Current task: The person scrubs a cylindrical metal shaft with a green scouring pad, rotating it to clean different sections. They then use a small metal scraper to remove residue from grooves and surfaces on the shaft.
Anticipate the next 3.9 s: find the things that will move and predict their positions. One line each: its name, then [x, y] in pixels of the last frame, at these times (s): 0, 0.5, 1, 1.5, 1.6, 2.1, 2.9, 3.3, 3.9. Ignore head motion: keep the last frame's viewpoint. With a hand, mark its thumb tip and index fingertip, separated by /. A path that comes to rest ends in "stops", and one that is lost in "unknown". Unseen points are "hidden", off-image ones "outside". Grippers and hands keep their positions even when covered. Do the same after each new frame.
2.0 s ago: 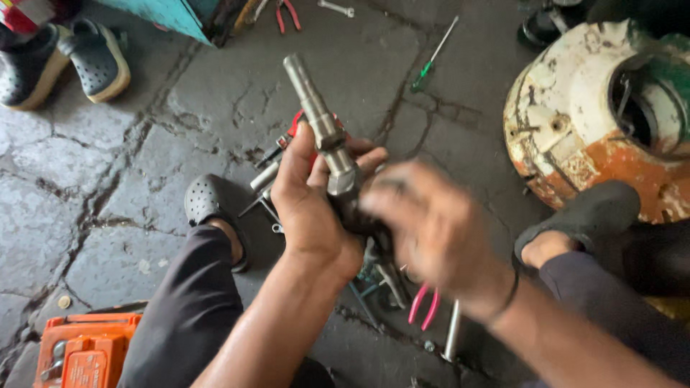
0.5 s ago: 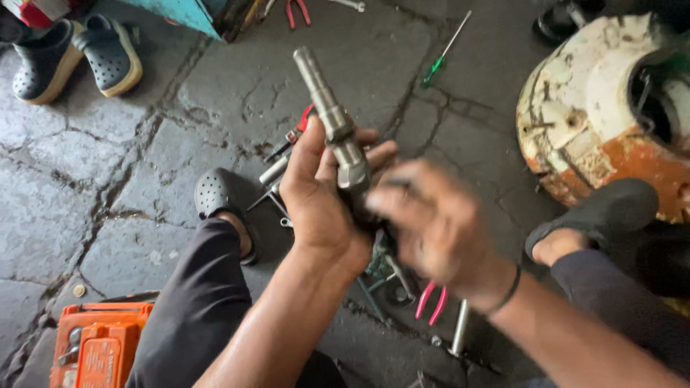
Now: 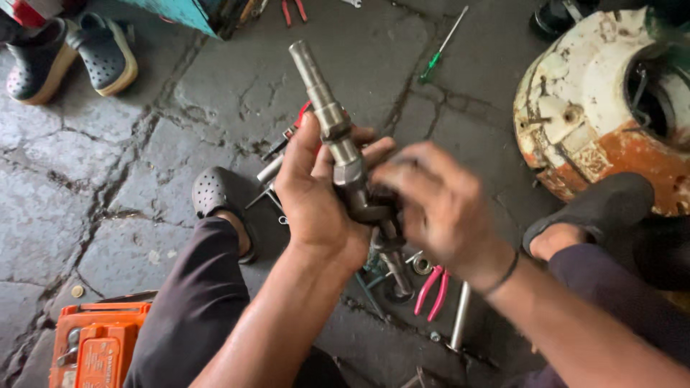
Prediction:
steel crankshaft: [350, 175] [348, 183] [353, 186] [353, 192] [351, 196] [369, 214] [384, 198] [382, 191] [379, 182]
dark folded scouring pad: [395, 178] [401, 176] [443, 148] [439, 148] [440, 151] [435, 159] [404, 186] [412, 192] [420, 190]
left hand: [301, 124]/[347, 131] [298, 125]/[351, 132] [291, 122]/[374, 132] [311, 128]/[368, 138] [323, 130]/[370, 140] [335, 134]/[368, 165] [309, 131]/[401, 145] [307, 128]/[398, 141] [305, 123]/[391, 132]
right hand: [400, 208]/[378, 194] [409, 203]/[380, 183] [444, 149]/[436, 141] [452, 144]/[440, 138] [452, 147]/[440, 140] [449, 150]/[434, 147] [396, 193]/[389, 169] [408, 203]/[392, 188] [427, 193]/[394, 176]

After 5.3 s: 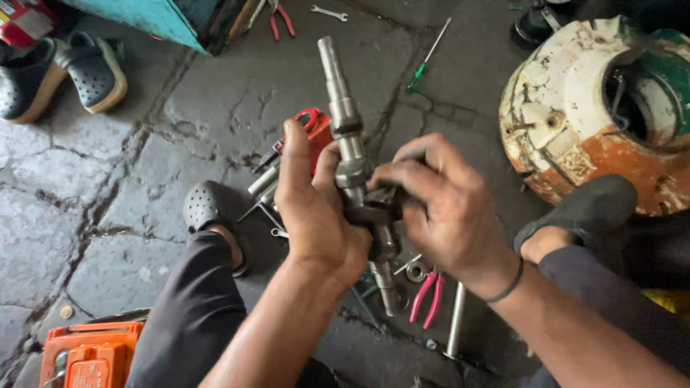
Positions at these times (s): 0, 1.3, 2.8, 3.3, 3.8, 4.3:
dark folded scouring pad: [390, 192] [394, 193] [386, 199] [380, 210] [374, 207] [381, 209]
left hand: [280, 126]/[356, 138] [282, 131]/[361, 139] [285, 134]/[360, 145] [282, 133]/[357, 144] [290, 127]/[362, 141] [301, 131]/[368, 141]
right hand: [408, 216]/[380, 196] [410, 197]/[384, 178] [400, 199]/[372, 184] [407, 209]/[376, 193] [406, 207]/[373, 188] [389, 206]/[359, 190]

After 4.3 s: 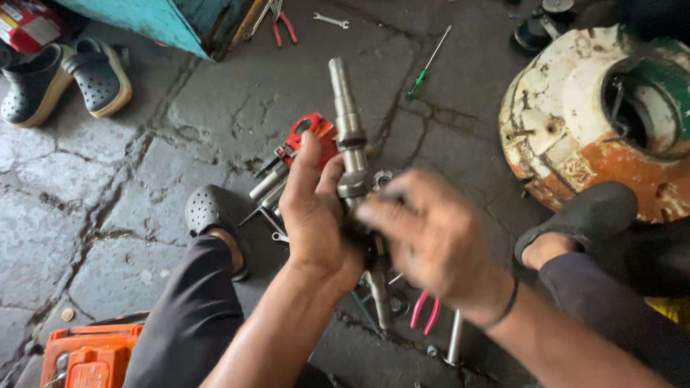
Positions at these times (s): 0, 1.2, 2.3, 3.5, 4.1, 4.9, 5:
steel crankshaft: [356, 195] [351, 190] [361, 210] [368, 215] stops
dark folded scouring pad: [377, 213] [383, 191] [393, 206] [391, 206] [397, 194] [403, 194] [398, 208]
left hand: [300, 137]/[365, 147] [296, 127]/[362, 138] [286, 137]/[383, 159] [299, 143]/[389, 167] [297, 130]/[400, 167] [297, 138]/[395, 168] [301, 136]/[390, 170]
right hand: [385, 211]/[355, 195] [400, 210]/[364, 190] [376, 208]/[376, 193] [377, 210]/[376, 196] [375, 212]/[374, 194] [390, 207]/[388, 191] [387, 215]/[383, 198]

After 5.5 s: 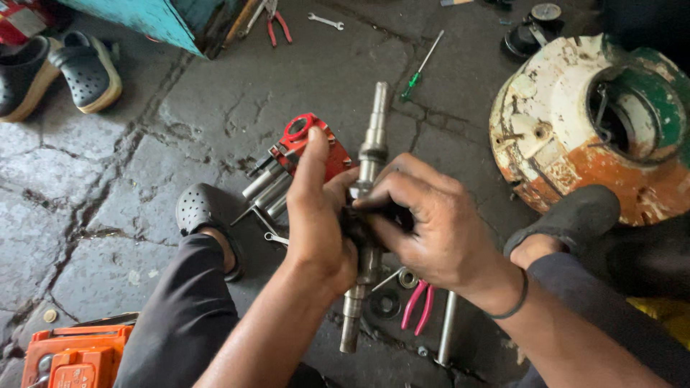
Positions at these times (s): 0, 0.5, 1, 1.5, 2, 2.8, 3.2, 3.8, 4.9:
steel crankshaft: [361, 219] [368, 221] [361, 215] [356, 213] [361, 215] [366, 207] [397, 203] [394, 183] [397, 169]
dark folded scouring pad: [388, 213] [397, 208] [403, 196] [394, 195] [398, 198] [389, 200] [421, 183] [414, 171] [416, 187]
left hand: [310, 138]/[391, 169] [315, 136]/[396, 172] [296, 134]/[388, 170] [292, 135]/[383, 169] [301, 137]/[386, 167] [323, 144]/[390, 162] [417, 227]/[378, 174] [417, 230]/[389, 218] [415, 229]/[406, 229]
right hand: [370, 213]/[369, 199] [372, 216]/[369, 197] [379, 212]/[383, 196] [389, 209]/[387, 191] [388, 213]/[384, 193] [375, 201]/[376, 198] [411, 185]/[414, 182] [406, 179]/[422, 177] [412, 190]/[412, 172]

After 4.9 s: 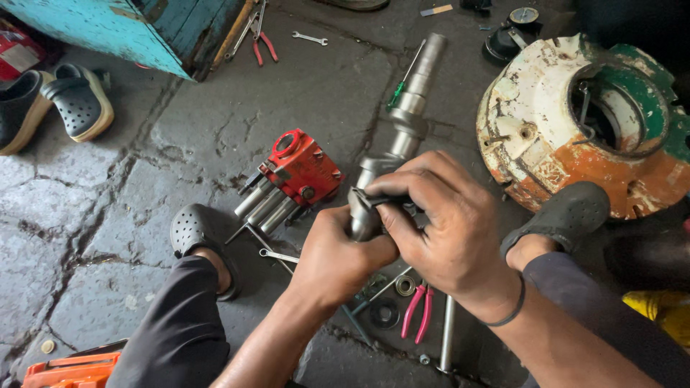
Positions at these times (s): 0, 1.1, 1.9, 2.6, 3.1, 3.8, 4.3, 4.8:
steel crankshaft: [372, 181] [375, 166] [384, 172] [383, 174] [376, 172] [381, 177] [382, 179] [375, 170]
dark folded scouring pad: [386, 199] [401, 183] [398, 191] [403, 184] [407, 185] [413, 178] [406, 176] [394, 186]
left hand: [393, 238]/[384, 239] [391, 232]/[389, 236] [389, 228]/[367, 226] [395, 234]/[389, 242] [390, 234]/[386, 234] [383, 232]/[363, 227] [389, 233]/[372, 230] [390, 231]/[384, 237]
right hand: [383, 202]/[380, 185] [399, 193]/[402, 173] [393, 197]/[398, 177] [396, 190]/[398, 171] [399, 195]/[396, 176] [397, 179]/[395, 159] [395, 178]/[396, 159] [389, 190]/[383, 173]

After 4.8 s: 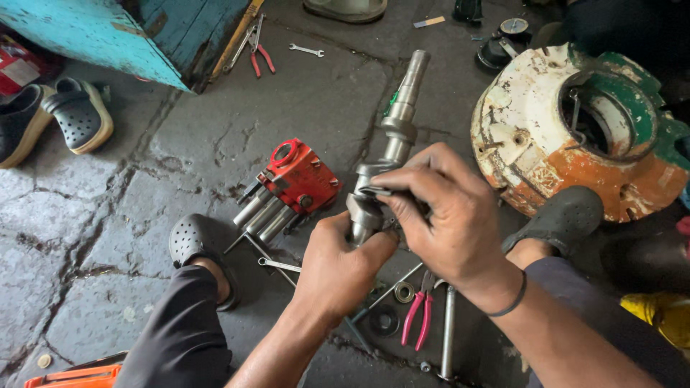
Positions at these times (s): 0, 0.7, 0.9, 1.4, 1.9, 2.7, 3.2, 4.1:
dark folded scouring pad: [390, 194] [387, 204] [395, 195] [394, 200] [393, 206] [409, 184] [393, 194] [403, 185]
left hand: [387, 238]/[382, 244] [371, 217]/[370, 242] [320, 182]/[360, 247] [310, 178]/[357, 247] [316, 180]/[364, 248] [307, 183]/[368, 241] [351, 194]/[367, 252] [346, 194]/[379, 242]
right hand: [386, 198]/[379, 182] [396, 199]/[386, 181] [392, 196]/[384, 179] [392, 192]/[381, 177] [411, 201]/[389, 182] [400, 185]/[402, 169] [383, 200]/[388, 184] [392, 187]/[395, 173]

